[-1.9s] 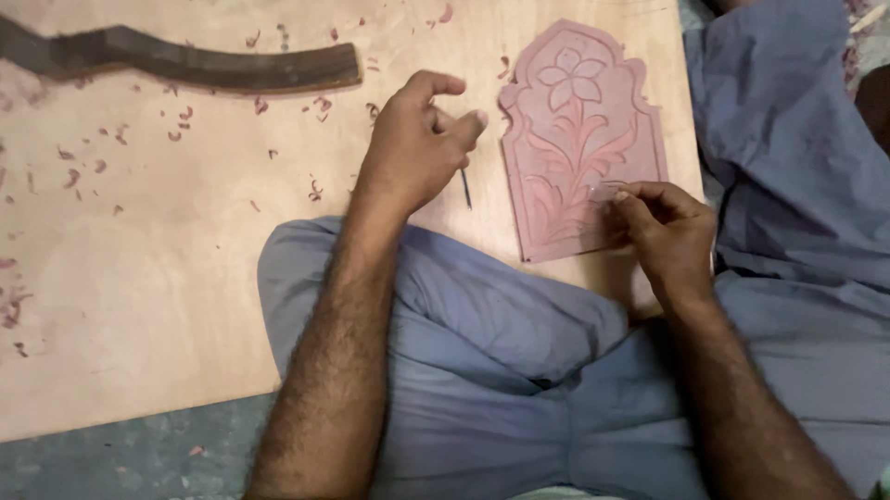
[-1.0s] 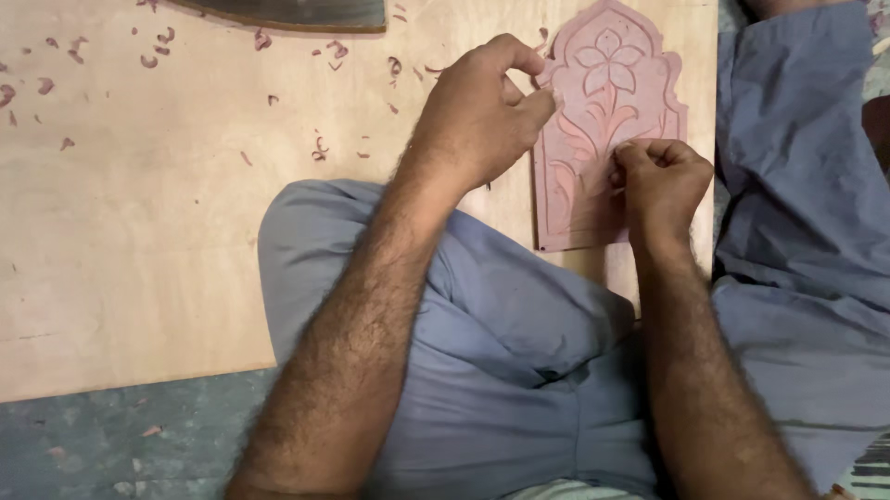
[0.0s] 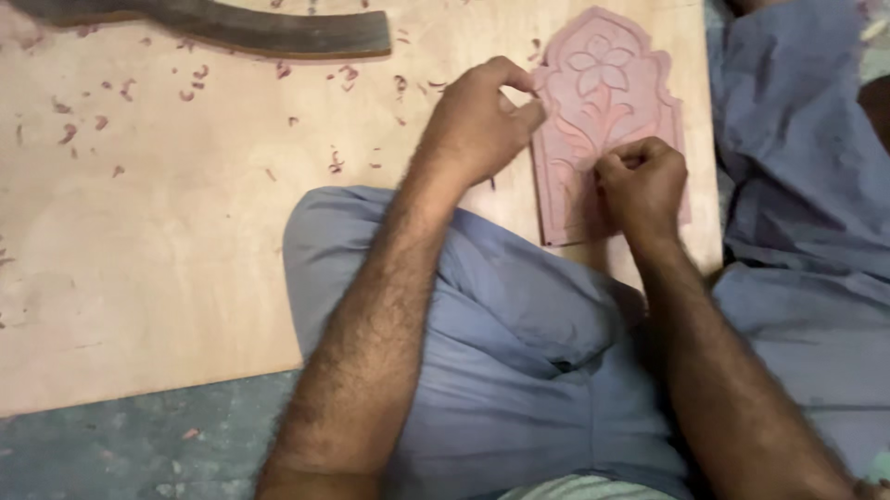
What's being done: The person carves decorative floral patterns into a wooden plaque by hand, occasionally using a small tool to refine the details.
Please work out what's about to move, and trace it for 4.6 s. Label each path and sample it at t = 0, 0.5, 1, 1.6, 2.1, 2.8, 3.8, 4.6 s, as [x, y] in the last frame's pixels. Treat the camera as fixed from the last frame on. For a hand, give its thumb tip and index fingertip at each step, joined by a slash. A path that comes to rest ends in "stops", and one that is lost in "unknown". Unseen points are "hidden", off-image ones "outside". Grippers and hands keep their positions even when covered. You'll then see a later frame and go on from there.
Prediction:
small sandpaper scrap: [599, 165] [689, 185] [679, 205] [625, 152] hidden hidden [628, 153] hidden
left hand: [540, 108]/[528, 89] [578, 187]/[583, 140] [603, 189]/[615, 135] [579, 129]/[572, 105] [537, 79]/[530, 49] [542, 90]/[531, 63] stops
right hand: [608, 156]/[613, 161] [708, 179]/[706, 182] [685, 212]/[681, 207] [628, 152]/[626, 154] [622, 140]/[617, 141] [627, 139]/[625, 149] [637, 147]/[635, 154] [625, 139]/[631, 140]

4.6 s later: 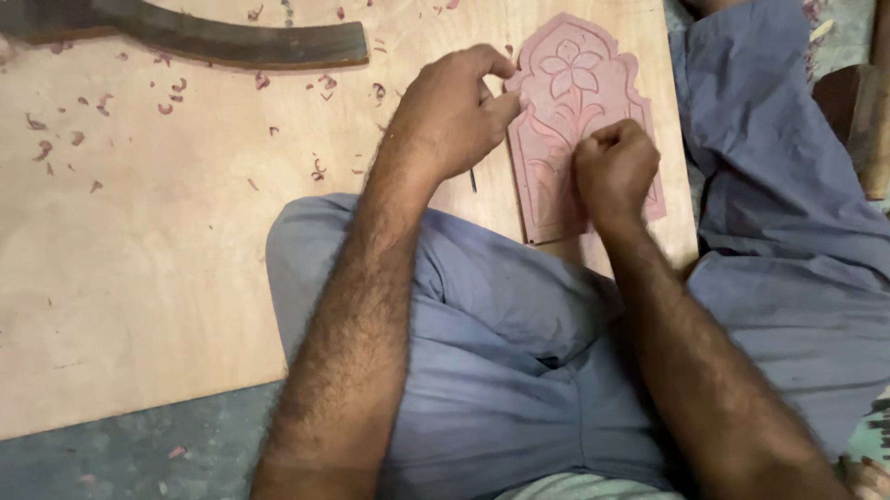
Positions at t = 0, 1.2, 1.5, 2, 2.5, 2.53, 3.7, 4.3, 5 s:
small sandpaper scrap: hidden [589, 172] [611, 217] [609, 204] [608, 188] [607, 188] [622, 183] [580, 149] hidden
left hand: [521, 97]/[507, 70] [530, 122]/[520, 98] [535, 190]/[537, 165] [538, 187]/[541, 186] [541, 247]/[557, 177] [542, 245]/[556, 178] [555, 188]/[558, 174] [651, 379]/[656, 367] [616, 331]/[629, 323]
right hand: [596, 140]/[601, 140] [594, 173]/[599, 182] [614, 222]/[612, 221] [611, 210]/[605, 197] [610, 197]/[604, 187] [610, 196]/[604, 187] [626, 186]/[619, 185] [585, 153]/[587, 148] [566, 155]/[573, 151]

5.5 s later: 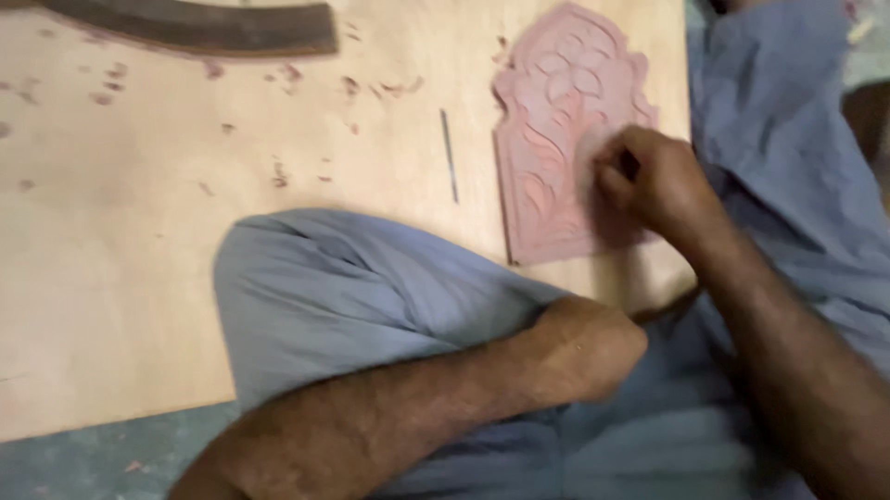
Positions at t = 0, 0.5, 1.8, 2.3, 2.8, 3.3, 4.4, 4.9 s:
small sandpaper scrap: hidden hidden [612, 172] [599, 167] [598, 162] [595, 167] [685, 236] [692, 236]
left hand: [605, 370]/[602, 363] [607, 355]/[608, 351] [550, 104]/[549, 73] [548, 94]/[548, 64] [548, 94]/[554, 64] [549, 101]/[558, 71] [629, 225]/[614, 185] [612, 200]/[631, 173]
right hand: [603, 172]/[606, 158] [607, 164]/[619, 150] [615, 173]/[623, 168] [607, 174]/[612, 167] [601, 167]/[603, 164] [597, 171]/[603, 162] [691, 236]/[692, 234] [698, 237]/[700, 231]

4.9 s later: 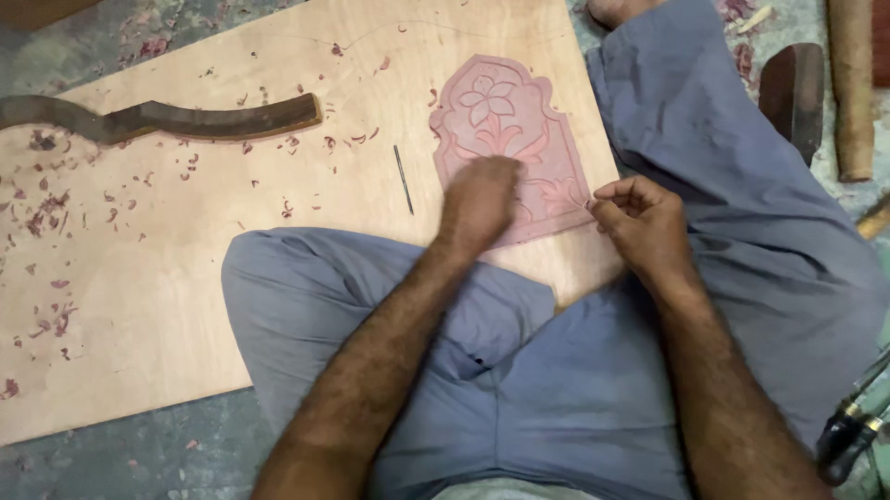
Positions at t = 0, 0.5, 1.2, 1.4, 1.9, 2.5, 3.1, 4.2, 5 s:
left hand: [512, 188]/[522, 165] [479, 206]/[485, 179] [390, 123]/[370, 103] [389, 124]/[372, 110] [393, 125]/[372, 110] [393, 124]/[371, 108] [397, 126]/[376, 108] [404, 138]/[385, 127] [402, 131]/[383, 120]
right hand: [593, 202]/[597, 197] [593, 202]/[598, 198] [514, 181]/[516, 173] [507, 187]/[508, 179] [498, 190]/[497, 180] [504, 192]/[503, 182] [504, 191]/[503, 182] [799, 85]/[803, 65] outside

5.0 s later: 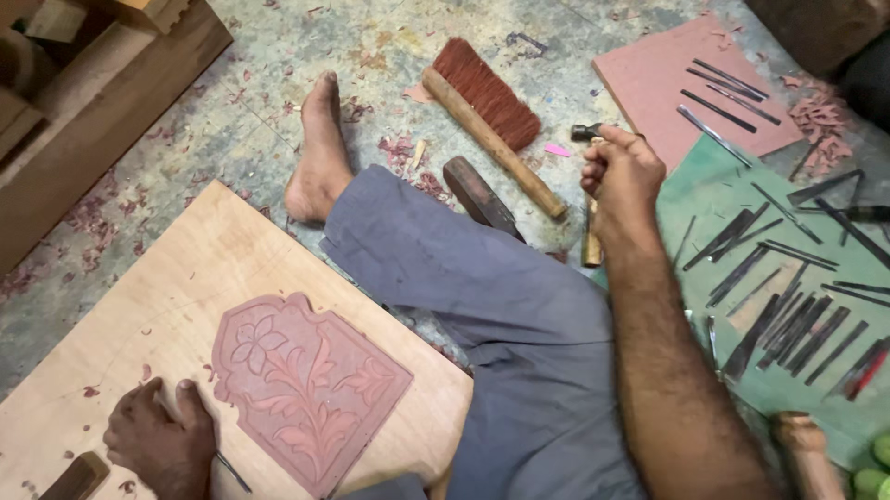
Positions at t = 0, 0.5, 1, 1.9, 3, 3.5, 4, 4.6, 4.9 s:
left hand: [187, 390]/[160, 393] [185, 390]/[159, 392] [191, 396]/[162, 397] [209, 381]/[182, 386] [199, 371]/[159, 372] stops
right hand: [604, 145]/[600, 127] [637, 54]/[637, 35] [624, 35]/[627, 8] [410, 275]/[395, 278] [325, 357]/[320, 350] [322, 364]/[317, 353] [316, 369]/[310, 358] [320, 360]/[311, 348] [328, 357]/[324, 348]

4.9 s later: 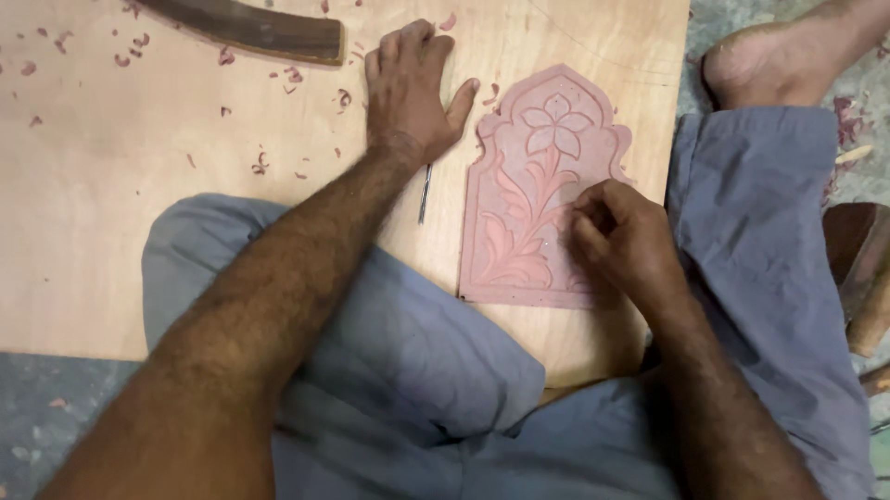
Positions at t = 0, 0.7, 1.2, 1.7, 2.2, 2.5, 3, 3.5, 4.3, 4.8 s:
left hand: [472, 88]/[448, 41] [466, 89]/[440, 42] [467, 84]/[443, 39] [472, 89]/[448, 43] [471, 86]/[446, 40] [469, 88]/[445, 40] [470, 85]/[444, 37] [469, 85]/[447, 37] [605, 214]/[625, 146] [613, 227]/[632, 159]
right hand: [580, 221]/[587, 209] [562, 215]/[570, 195] [576, 220]/[582, 204] [569, 221]/[571, 199] [569, 220]/[570, 196] [580, 224]/[580, 201] [582, 224]/[587, 208] [580, 228]/[581, 215] [803, 282]/[816, 277] outside

